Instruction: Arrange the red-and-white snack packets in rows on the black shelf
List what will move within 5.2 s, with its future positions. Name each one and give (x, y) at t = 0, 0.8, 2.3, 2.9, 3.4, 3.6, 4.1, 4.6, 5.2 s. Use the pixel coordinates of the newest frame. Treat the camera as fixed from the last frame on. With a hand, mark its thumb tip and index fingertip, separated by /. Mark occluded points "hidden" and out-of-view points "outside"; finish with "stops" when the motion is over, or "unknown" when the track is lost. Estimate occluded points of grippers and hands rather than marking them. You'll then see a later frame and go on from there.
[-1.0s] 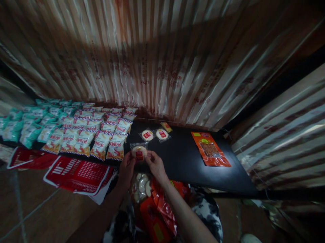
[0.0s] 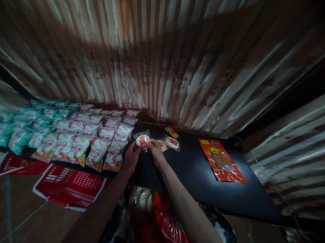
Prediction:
round white cake in clear wrapper with red label: (143, 142) (142, 134) (140, 125) stops
round white cake in clear wrapper with red label: (161, 145) (161, 145) (161, 145) (161, 145) (161, 145) (161, 145) (161, 150) (161, 156) (163, 177)
left hand: (139, 149)/(139, 142) (140, 139)/(139, 131) (141, 139)/(142, 130) (142, 139)/(142, 131) (141, 138)/(142, 130) (141, 139)/(142, 131) (145, 142)/(149, 137) (153, 163)/(156, 155) (154, 182)/(156, 173)
right hand: (148, 142)/(147, 142) (148, 135)/(146, 135) (145, 128)/(145, 128) (146, 129)/(146, 126) (145, 130)/(146, 127) (145, 130)/(147, 126) (156, 140)/(154, 137) (157, 164)/(154, 157) (164, 185)/(159, 178)

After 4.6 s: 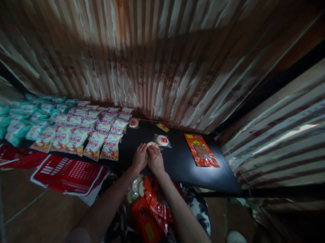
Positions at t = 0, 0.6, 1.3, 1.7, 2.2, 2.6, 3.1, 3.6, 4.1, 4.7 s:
round white cake in clear wrapper with red label: (152, 146) (152, 160) (152, 164) (155, 164) (149, 164) (146, 167) (146, 164) (150, 163) (151, 164) (147, 161)
left hand: (145, 153)/(148, 146) (145, 168)/(148, 161) (146, 176)/(149, 166) (151, 182)/(152, 170) (152, 177)/(151, 172) unknown
right hand: (148, 153)/(147, 148) (153, 170)/(149, 164) (158, 173)/(160, 165) (157, 174)/(155, 168) (156, 176)/(152, 170) (155, 178)/(150, 176) (148, 180)/(149, 170) (152, 176)/(152, 168) (158, 172)/(151, 170) (154, 169)/(154, 165)

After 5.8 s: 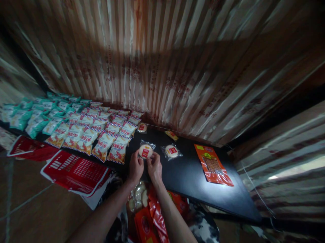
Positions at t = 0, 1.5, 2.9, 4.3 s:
round white cake in clear wrapper with red label: (146, 151) (142, 130) (141, 129) (143, 133)
round white cake in clear wrapper with red label: (172, 151) (172, 151) (172, 151) (165, 178)
left hand: (139, 159)/(140, 151) (141, 137)/(141, 133) (143, 139)/(145, 135) (158, 191)/(163, 184)
right hand: (150, 158)/(151, 153) (146, 137)/(147, 132) (149, 140)/(148, 135) (171, 189)/(171, 178)

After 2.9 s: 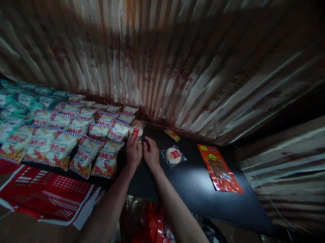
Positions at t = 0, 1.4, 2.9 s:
round white cake in clear wrapper with red label: (136, 132) (138, 138) (138, 138)
round white cake in clear wrapper with red label: (174, 156) (169, 194) (164, 217)
left hand: (138, 142)/(140, 136) (160, 212)/(166, 203) (149, 215)/(159, 212)
right hand: (146, 143)/(144, 137) (176, 209)/(176, 192) (172, 222)/(171, 222)

